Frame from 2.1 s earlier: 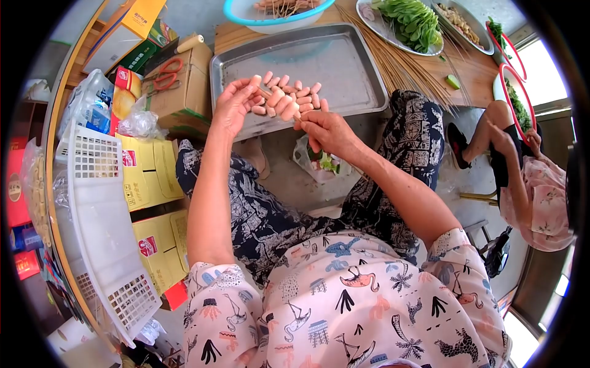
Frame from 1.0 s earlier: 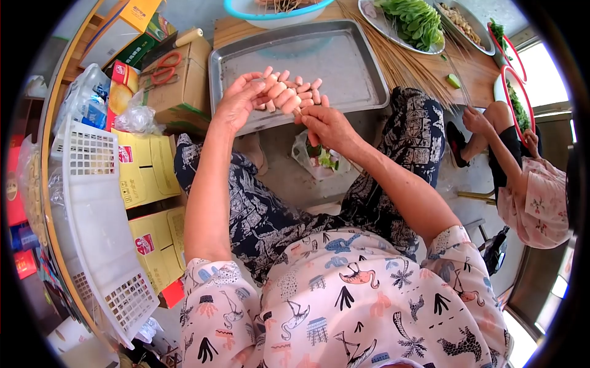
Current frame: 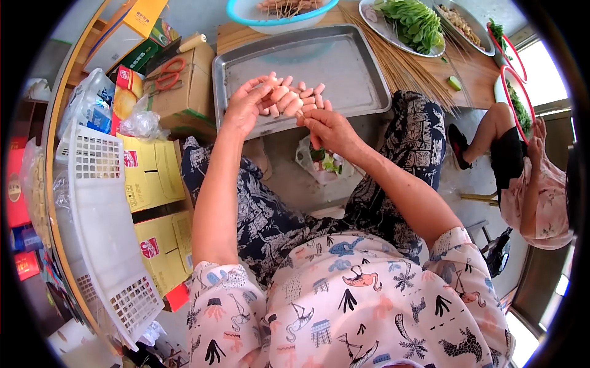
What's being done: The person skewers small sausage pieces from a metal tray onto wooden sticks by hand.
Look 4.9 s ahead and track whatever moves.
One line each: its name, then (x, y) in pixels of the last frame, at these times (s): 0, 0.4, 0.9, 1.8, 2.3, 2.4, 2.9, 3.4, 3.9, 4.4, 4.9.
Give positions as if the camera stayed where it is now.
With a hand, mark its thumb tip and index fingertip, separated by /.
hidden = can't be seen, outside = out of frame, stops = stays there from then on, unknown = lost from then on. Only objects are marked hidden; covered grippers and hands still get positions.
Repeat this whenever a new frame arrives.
wooden skewer loaded with sausages: (291, 107) (293, 106) (292, 106) (291, 95) (297, 89) (305, 82) (329, 70) (332, 67) (300, 43) (248, 11) (272, 8)
small pink sausage piece: (272, 85) (275, 83) (276, 86) (276, 78) (284, 67) (297, 55) (333, 34) (339, 28) (312, 0) outside outside
left hand: (267, 83)/(268, 79) (275, 84)/(277, 81) (275, 86)/(276, 79) (295, 98)/(299, 88) (289, 94)/(292, 86) (294, 100)/(296, 96) (343, 153)/(344, 148) (350, 154)/(352, 146) (319, 129)/(318, 122) (242, 44)/(244, 39) (241, 22)/(240, 20)
right hand: (307, 122)/(303, 126) (308, 120)/(304, 124) (307, 120)/(302, 125) (311, 115)/(304, 117) (315, 109)/(306, 113) (321, 100)/(312, 105) (341, 84)/(328, 84) (347, 84)/(334, 81) (354, 91)/(344, 81) (368, 94)/(354, 91) (373, 93)/(359, 92)

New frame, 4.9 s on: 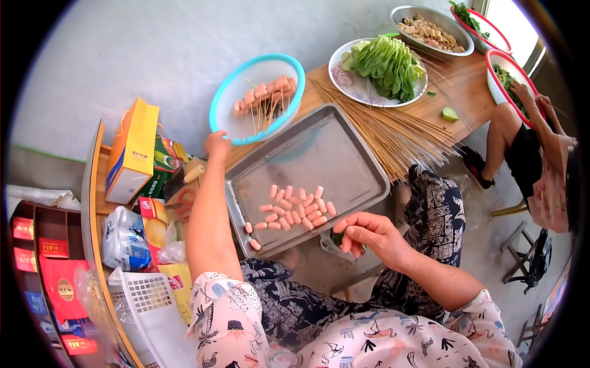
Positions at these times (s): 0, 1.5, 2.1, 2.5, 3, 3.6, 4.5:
thin wooden skewer: hidden hidden hidden hidden (414, 130) (446, 90) (345, 148)
left hand: (228, 140)/(227, 137) (261, 237)/(261, 226) (258, 236)/(257, 228) (258, 237)/(257, 228) (258, 238)/(256, 229) (253, 241)/(251, 233) (172, 215)/(163, 204)
right hand: (350, 229)/(338, 230) (377, 212)/(365, 213) (434, 151)/(434, 149) (430, 148)/(430, 145) (433, 147)/(432, 148) (457, 173)/(457, 159) (347, 173)/(343, 167)

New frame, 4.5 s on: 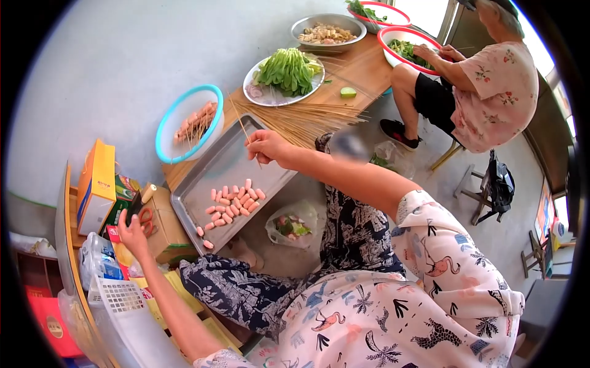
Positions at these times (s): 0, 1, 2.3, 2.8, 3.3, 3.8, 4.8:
thin wooden skewer: (244, 131) (244, 152) (210, 151) (211, 215) stops
small pink sausage piece: (200, 231) hidden (172, 213) stops
left hand: (132, 215)/(125, 209) (205, 228)/(203, 228) (171, 216)/(172, 210) stops
right hand: (250, 149)/(247, 145) (253, 161)/(250, 161) (217, 147)/(213, 151) (234, 215)/(230, 221) stops

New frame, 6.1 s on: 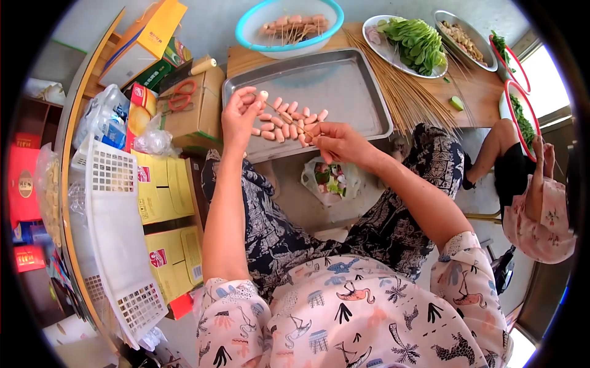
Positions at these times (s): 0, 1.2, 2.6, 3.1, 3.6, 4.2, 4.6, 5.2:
thin wooden skewer: (301, 130) (323, 117) (306, 129) (306, 129) (306, 131) (308, 128) (310, 125) (342, 112)
small pink sausage piece: (262, 97) (307, 100) (288, 115) (288, 116) (287, 117) (289, 110) (291, 109) (325, 90)
small pink sausage piece: hidden (244, 153) (254, 98) (255, 98) (260, 98) (281, 104) (283, 103) (324, 85)
left hand: (259, 102)/(256, 92) (242, 141)/(238, 141) (248, 100)/(253, 95) (249, 100)/(252, 94) (256, 100)/(254, 93) (279, 105)/(275, 97) (279, 107)/(279, 100) (283, 128)/(284, 125)
right hand: (315, 141)/(311, 145) (329, 130)/(325, 131) (318, 138)/(313, 142) (320, 138)/(315, 144) (318, 139)/(314, 145) (315, 135)/(313, 141) (316, 131)/(314, 137) (345, 115)/(336, 120)

